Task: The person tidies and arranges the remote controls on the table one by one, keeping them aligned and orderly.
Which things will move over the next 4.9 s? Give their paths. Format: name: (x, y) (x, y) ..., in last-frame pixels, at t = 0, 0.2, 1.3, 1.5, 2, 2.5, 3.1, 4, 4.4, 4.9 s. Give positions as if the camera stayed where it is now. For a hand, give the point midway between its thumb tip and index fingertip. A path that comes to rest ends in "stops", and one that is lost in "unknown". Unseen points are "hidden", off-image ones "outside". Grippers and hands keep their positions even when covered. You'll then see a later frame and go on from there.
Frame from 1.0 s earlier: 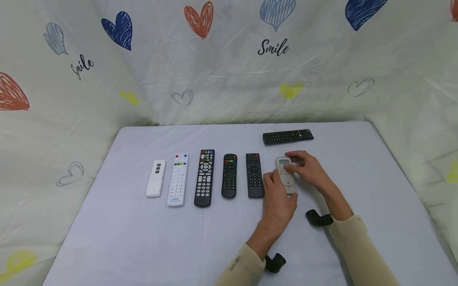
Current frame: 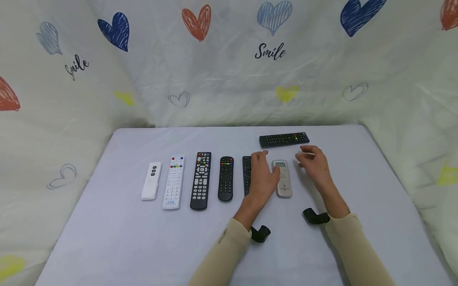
long black remote control: (284, 140) (284, 140) (284, 140) (284, 140) (284, 140) (286, 139) (284, 144) (282, 144) (288, 141) (295, 143)
left hand: (279, 157) (277, 153) (272, 147) (272, 146) (272, 143) (272, 142) (275, 146) (267, 141) (271, 143) (281, 148)
right hand: (306, 151) (308, 149) (312, 142) (312, 141) (312, 140) (314, 137) (310, 141) (311, 140) (316, 135) (322, 134)

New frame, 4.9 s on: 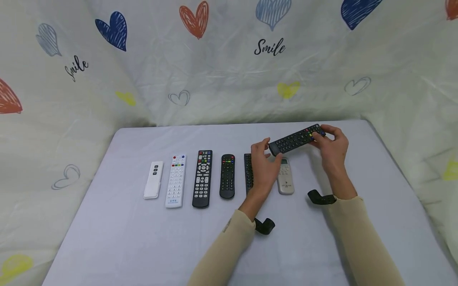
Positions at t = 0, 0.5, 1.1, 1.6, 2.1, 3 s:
long black remote control: (296, 140) (300, 144) (307, 152) (311, 158) (312, 164) (314, 173)
left hand: (282, 145) (293, 155) (311, 168) (317, 175) (319, 179) (323, 187)
right hand: (323, 130) (324, 130) (323, 132) (323, 137) (320, 141) (319, 151)

